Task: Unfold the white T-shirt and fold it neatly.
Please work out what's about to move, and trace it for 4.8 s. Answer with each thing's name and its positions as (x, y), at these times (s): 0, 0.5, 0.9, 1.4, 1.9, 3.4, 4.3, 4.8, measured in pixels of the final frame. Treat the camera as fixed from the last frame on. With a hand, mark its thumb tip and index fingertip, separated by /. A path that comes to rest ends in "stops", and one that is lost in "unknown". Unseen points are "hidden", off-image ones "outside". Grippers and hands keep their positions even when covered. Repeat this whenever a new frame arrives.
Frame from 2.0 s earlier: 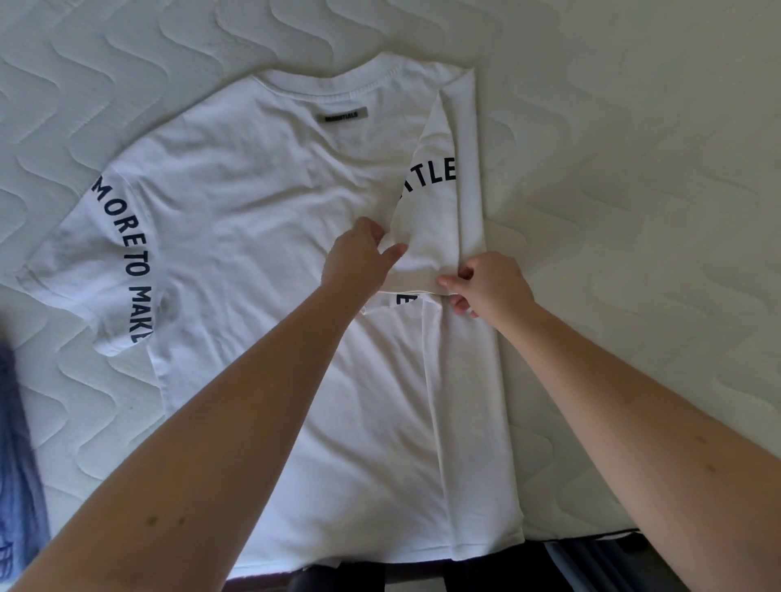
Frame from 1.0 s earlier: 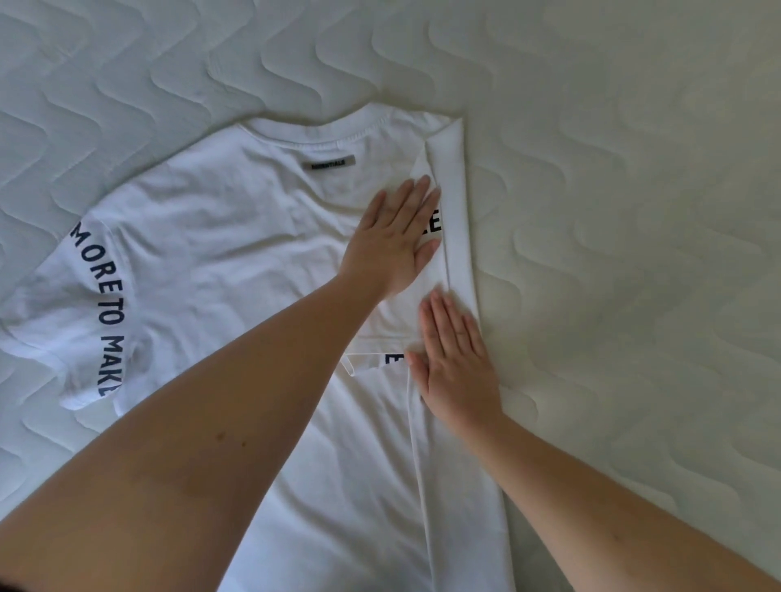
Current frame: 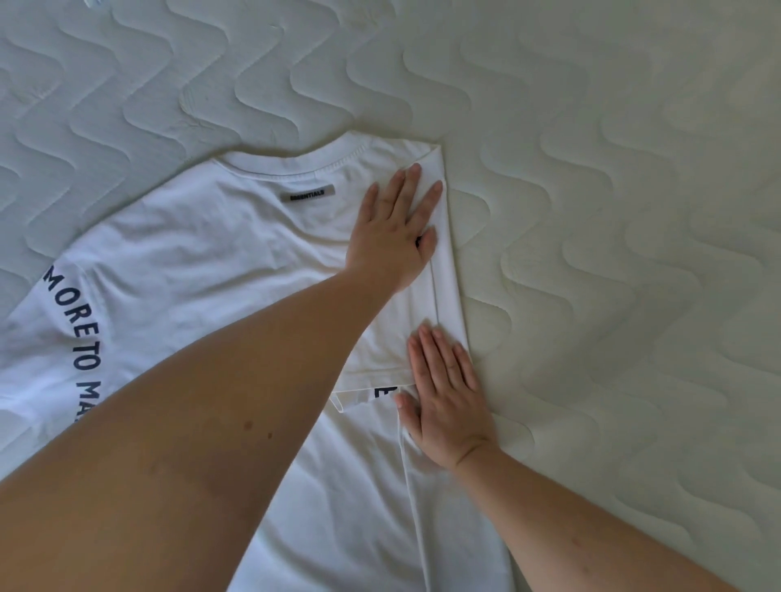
white T-shirt with black lettering: (293, 385) (293, 385) (289, 389) (287, 393) (289, 401) (247, 434) (264, 408) (297, 395)
left hand: (430, 222)/(431, 175) (461, 292)/(453, 242) (447, 444)/(449, 396) (453, 575)/(438, 560) outside (12, 409)/(12, 406) (140, 355)/(156, 340) (185, 429)/(163, 370)
right hand: (402, 384)/(417, 334) (439, 464)/(459, 415) (475, 502)/(491, 470) (487, 574)/(503, 577) outside (157, 368)/(150, 360) (148, 196)/(152, 232) (145, 230)/(152, 230)

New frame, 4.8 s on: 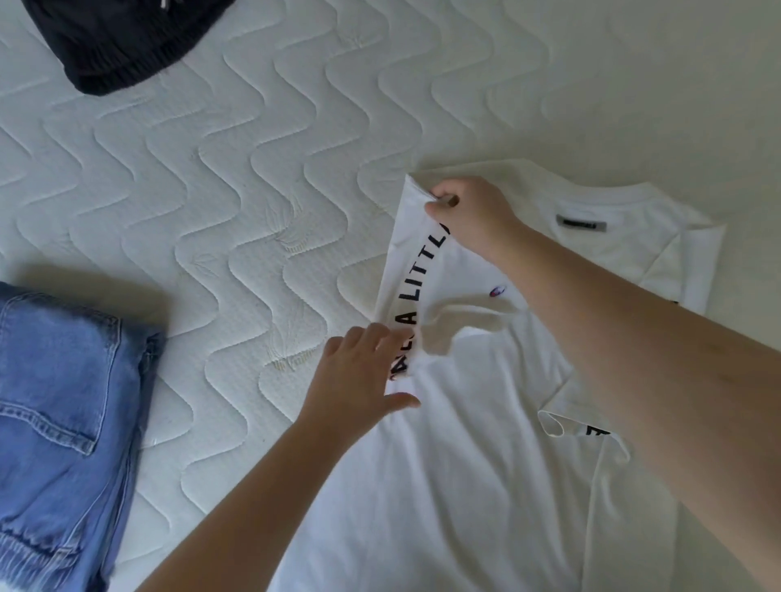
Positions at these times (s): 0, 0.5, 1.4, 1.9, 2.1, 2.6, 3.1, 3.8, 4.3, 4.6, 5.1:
white T-shirt with black lettering: (506, 403) (511, 403) (525, 402) (526, 401) (527, 402) (527, 400) (529, 404) stops
left hand: (419, 400)/(400, 336) (406, 370)/(420, 363) (466, 361)/(479, 352) (480, 350)/(478, 351) (435, 295)/(438, 289) (439, 202)/(438, 185) (430, 208)/(416, 190) (372, 457)/(373, 450) (363, 504)/(365, 502) (365, 525)/(365, 545) (390, 572)/(381, 558)
right hand: (429, 205)/(427, 205) (451, 231)/(474, 242) (417, 196)/(436, 204) (423, 184)/(430, 173) (469, 231)/(487, 223) (500, 299)/(540, 297) (529, 311)/(531, 324) (396, 449)/(390, 448) (398, 532)/(394, 515) (381, 589)/outside outside

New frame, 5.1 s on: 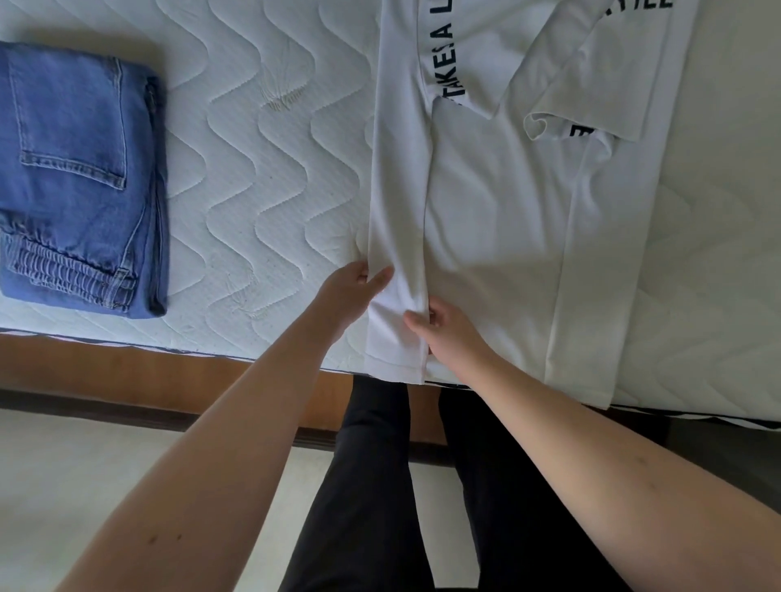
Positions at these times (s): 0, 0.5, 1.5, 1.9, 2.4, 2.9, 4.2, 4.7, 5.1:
white T-shirt with black lettering: (515, 132) (512, 135) (513, 135) (512, 132) (515, 134) (514, 134) (523, 139) (525, 142) (527, 152)
left hand: (392, 265)/(386, 270) (368, 315)/(368, 330) (362, 323)/(356, 320) (358, 331)/(354, 327) (361, 298)/(356, 294) (388, 205)/(373, 199) (397, 20)/(390, 20) outside outside
right hand: (406, 312)/(402, 308) (402, 350)/(406, 367) (419, 336)/(422, 345) (404, 349)/(413, 357) (416, 289)/(426, 303) (424, 272)/(431, 281) (450, 65)/(454, 95) (538, 21)/(560, 31) outside/(568, 6)

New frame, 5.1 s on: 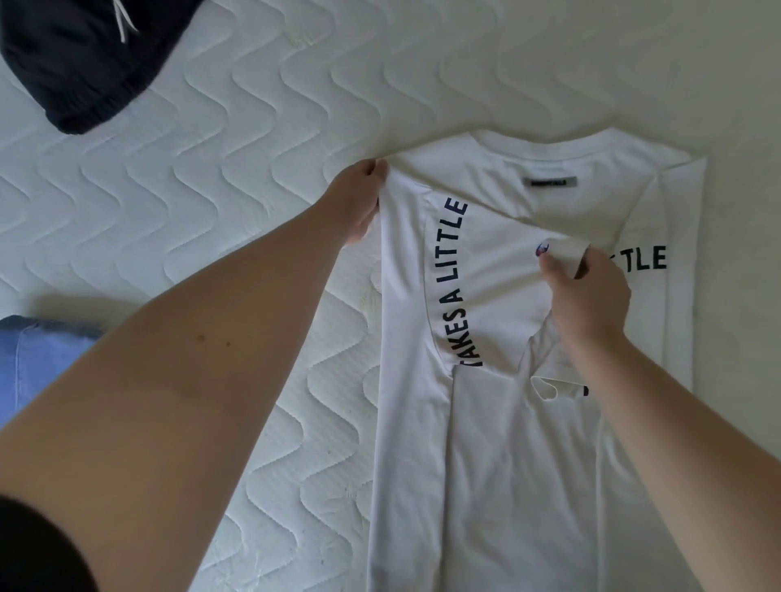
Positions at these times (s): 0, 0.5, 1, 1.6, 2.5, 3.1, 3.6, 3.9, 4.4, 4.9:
white T-shirt with black lettering: (535, 378) (534, 380) (528, 375) (528, 375) (524, 392) (534, 410) (536, 416) (535, 407) stops
left hand: (384, 169)/(398, 173) (389, 155)/(389, 162) (380, 331)/(377, 292) (404, 526)/(362, 469) outside outside outside outside outside (419, 453)/(410, 426)
right hand: (547, 252)/(558, 273) (539, 286)/(580, 250) (418, 430)/(414, 386) outside/(407, 585) outside outside outside outside outside (516, 468)/(530, 456)

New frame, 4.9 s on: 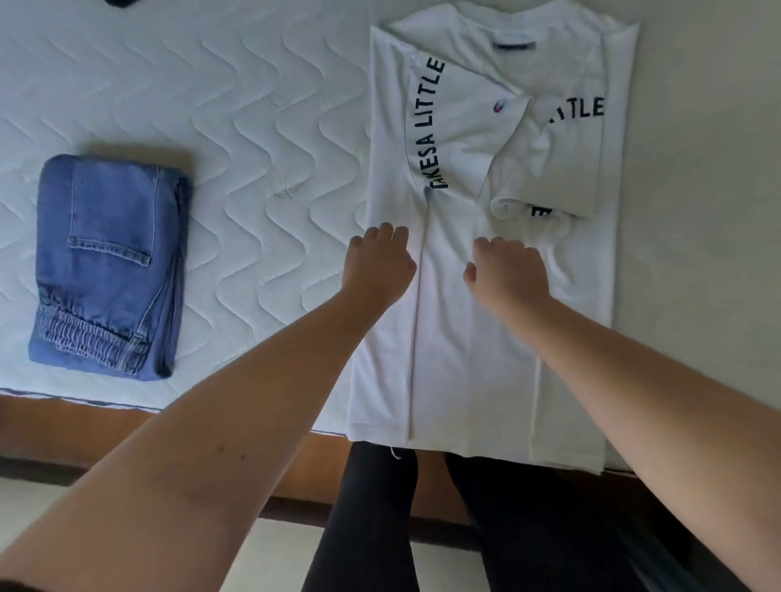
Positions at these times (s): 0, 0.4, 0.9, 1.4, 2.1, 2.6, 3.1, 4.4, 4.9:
left hand: (399, 251)/(393, 236) (414, 172)/(409, 137) (434, 141)/(419, 85) (404, 52)/(414, 78) (411, 101)/(393, 114) (405, 142)/(385, 128) (428, 150)/(444, 135) (419, 181)/(405, 150) (396, 105)/(388, 73)
right hand: (473, 258)/(486, 255) (482, 163)/(493, 140) (493, 121)/(511, 103) (444, 147)/(427, 123) (447, 186)/(456, 146) (486, 186)/(483, 180) (458, 191)/(466, 149) (439, 189)/(452, 157) (436, 162)/(442, 126)

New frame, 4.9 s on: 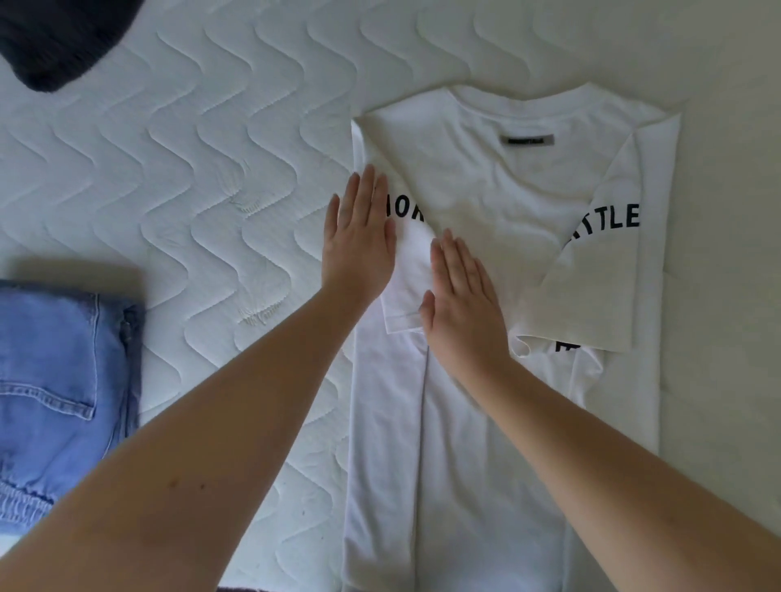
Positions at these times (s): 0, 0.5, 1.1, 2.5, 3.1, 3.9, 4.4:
white T-shirt with black lettering: (504, 348) (504, 348) (504, 348) (504, 348) (501, 363) (512, 430) (541, 527)
left hand: (385, 219)/(374, 178) (399, 220)/(382, 177) (454, 299)/(428, 252) (413, 570)/(418, 535) (363, 580)/outside outside outside
right hand: (437, 291)/(443, 244) (427, 279)/(443, 238) (532, 310)/(563, 271) (565, 580)/(568, 535) outside outside outside

